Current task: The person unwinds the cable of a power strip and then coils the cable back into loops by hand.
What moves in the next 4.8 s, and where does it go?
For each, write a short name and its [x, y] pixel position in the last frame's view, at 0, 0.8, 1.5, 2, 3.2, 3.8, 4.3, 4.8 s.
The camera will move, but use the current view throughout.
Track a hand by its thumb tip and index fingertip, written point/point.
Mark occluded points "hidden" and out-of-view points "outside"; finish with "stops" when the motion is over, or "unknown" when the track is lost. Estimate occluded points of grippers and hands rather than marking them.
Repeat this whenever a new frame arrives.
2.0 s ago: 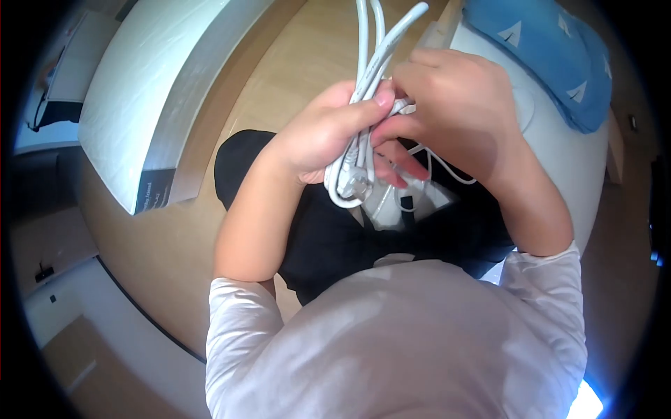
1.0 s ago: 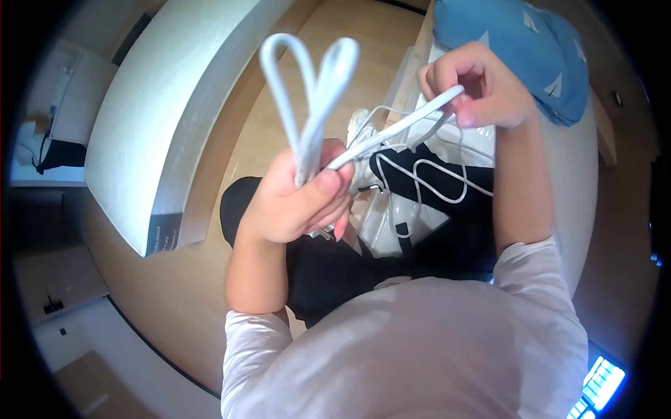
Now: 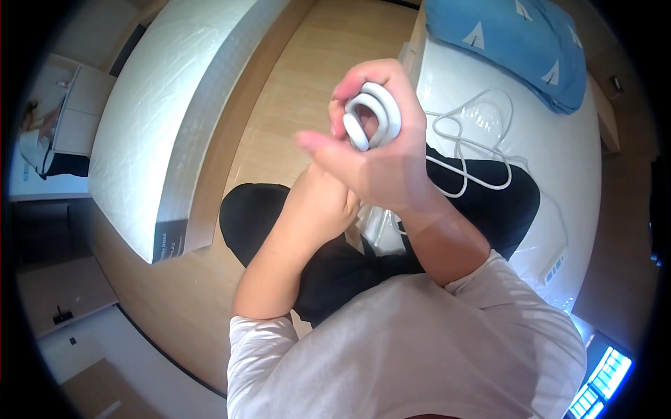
white power strip cable: [369, 120] [339, 145] [325, 178] [336, 154] [332, 138] [319, 150] [278, 173] [292, 178]
left hand: [367, 172]/[365, 143] [319, 155]/[316, 133] [314, 176]/[300, 159] [355, 182]/[328, 105] [316, 137]/[334, 116] [344, 138]/[337, 108] [248, 138]/[263, 103] [272, 127]/[278, 166]
right hand: [319, 125]/[337, 84] [312, 157]/[312, 108] [303, 220]/[299, 175] [304, 162]/[316, 151] [300, 164]/[300, 151] [306, 160]/[312, 143] [296, 194]/[289, 182] [300, 196]/[291, 177]

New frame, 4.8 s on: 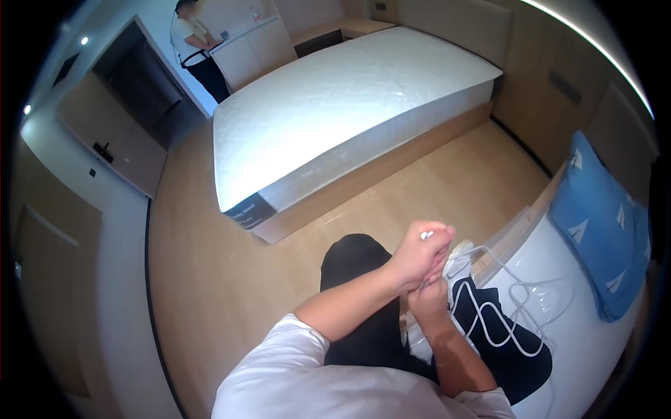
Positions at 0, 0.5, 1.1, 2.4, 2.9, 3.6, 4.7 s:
white power strip cable: [428, 262] [406, 255] [405, 216] [378, 220] [390, 235] [394, 233] [451, 260]
left hand: [451, 226]/[438, 250] [400, 183]/[399, 211] [411, 181]/[425, 200] [348, 166]/[357, 188] [371, 170]/[376, 194] [395, 179]/[400, 199] [479, 252]/[472, 262]
right hand: [412, 275]/[419, 259] [405, 265]/[415, 264] [408, 248]/[417, 241] [455, 290]/[454, 287] [490, 269]/[492, 270] [452, 299]/[451, 291] [452, 277]/[466, 268]

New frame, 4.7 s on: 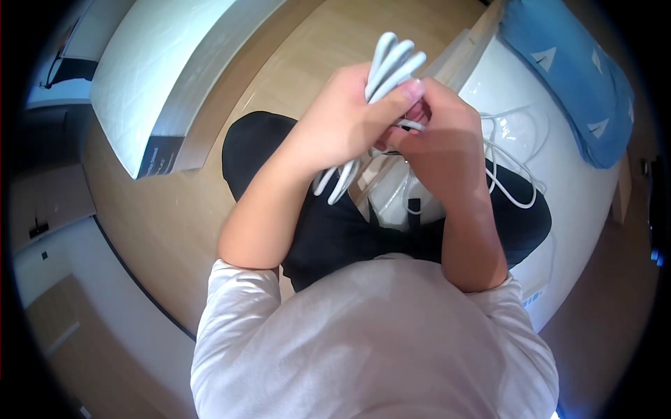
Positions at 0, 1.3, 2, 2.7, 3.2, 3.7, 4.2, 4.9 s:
white power strip cable: [375, 105] [406, 100] [429, 101] [463, 152] [475, 172] [475, 175] [470, 168] [465, 169]
left hand: [420, 83]/[414, 101] [423, 121]/[429, 94] [427, 132]/[432, 107] [444, 176]/[458, 142] [458, 185]/[468, 158] [467, 190]/[473, 164] [471, 181]/[475, 146] [459, 174]/[468, 152]
right hand: [388, 130]/[406, 111] [385, 113]/[437, 49] [409, 102]/[432, 54] [518, 115]/[520, 99] [541, 133]/[543, 115] [530, 132]/[535, 117] [501, 128]/[509, 115] [495, 133]/[505, 112]

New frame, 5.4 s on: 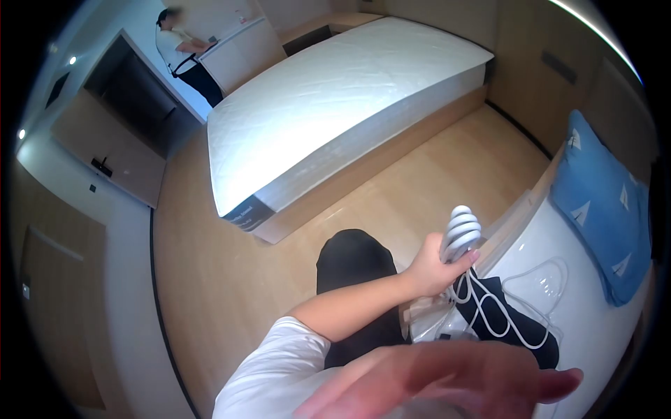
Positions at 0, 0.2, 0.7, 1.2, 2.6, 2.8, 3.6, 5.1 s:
white power strip cable: [459, 246] [458, 249] [455, 247] [442, 236] [456, 249] [452, 245] [424, 230] [427, 241]
left hand: [475, 253]/[467, 261] [474, 257]/[466, 263] [471, 258]/[459, 260] [461, 248]/[447, 256] [470, 262]/[461, 260] [467, 257]/[462, 258] [441, 221]/[433, 234] [447, 213]/[437, 230]
right hand: [535, 393]/outside [482, 352]/[513, 334] [452, 412]/outside [548, 333]/[478, 293] [438, 297]/[447, 304] [438, 298]/[446, 305] [449, 303]/[450, 298] [447, 323]/[455, 316]

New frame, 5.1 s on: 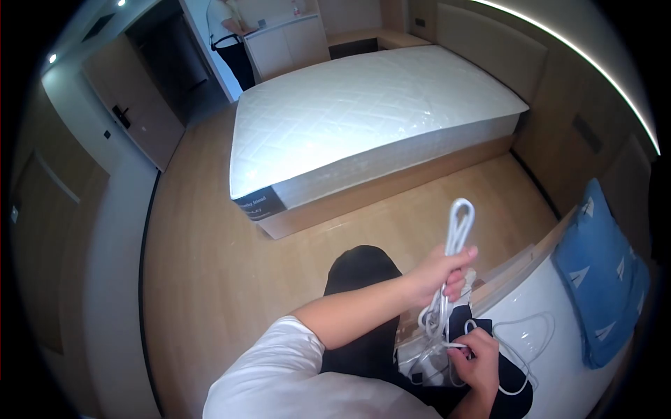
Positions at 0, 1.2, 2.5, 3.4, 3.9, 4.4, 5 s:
white power strip cable: [449, 272] [431, 256] [449, 295] [472, 299] [461, 298] [457, 299] [454, 280]
left hand: [474, 250]/[462, 263] [435, 208]/[438, 230] [474, 279]/[477, 294] [464, 311]/[475, 305] [478, 298]/[491, 292] [472, 276]/[488, 285] [471, 267]/[486, 272]
right hand: [447, 352]/[457, 346] [460, 335]/[468, 326] [484, 316]/[491, 310] [515, 327]/[520, 313] [512, 314]/[517, 308] [503, 323]/[509, 315] [443, 322]/[457, 303]

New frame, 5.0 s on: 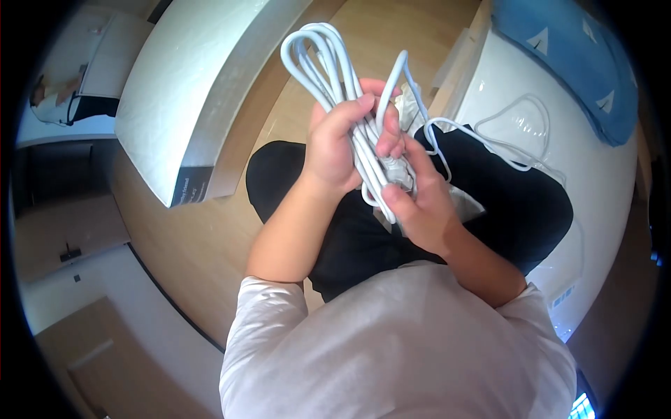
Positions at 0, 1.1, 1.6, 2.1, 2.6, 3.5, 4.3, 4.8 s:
white power strip cable: [354, 124] [368, 128] [362, 119] [387, 129] [448, 115] [463, 111] [378, 102] [193, 64]
left hand: [359, 95]/[391, 86] [375, 112]/[383, 131] [378, 96]/[391, 123] [410, 134]/[417, 152] [424, 119]/[432, 110] [447, 152]/[445, 122] [409, 85]/[403, 72] [183, 44]/[181, 46]
right hand: [383, 184]/[391, 144] [438, 166]/[403, 160] [372, 204]/[388, 167] [416, 129]/[419, 84] [417, 135]/[473, 77] [525, 17]/[514, 14] [449, 108]/[441, 96] [610, 159]/[612, 165]

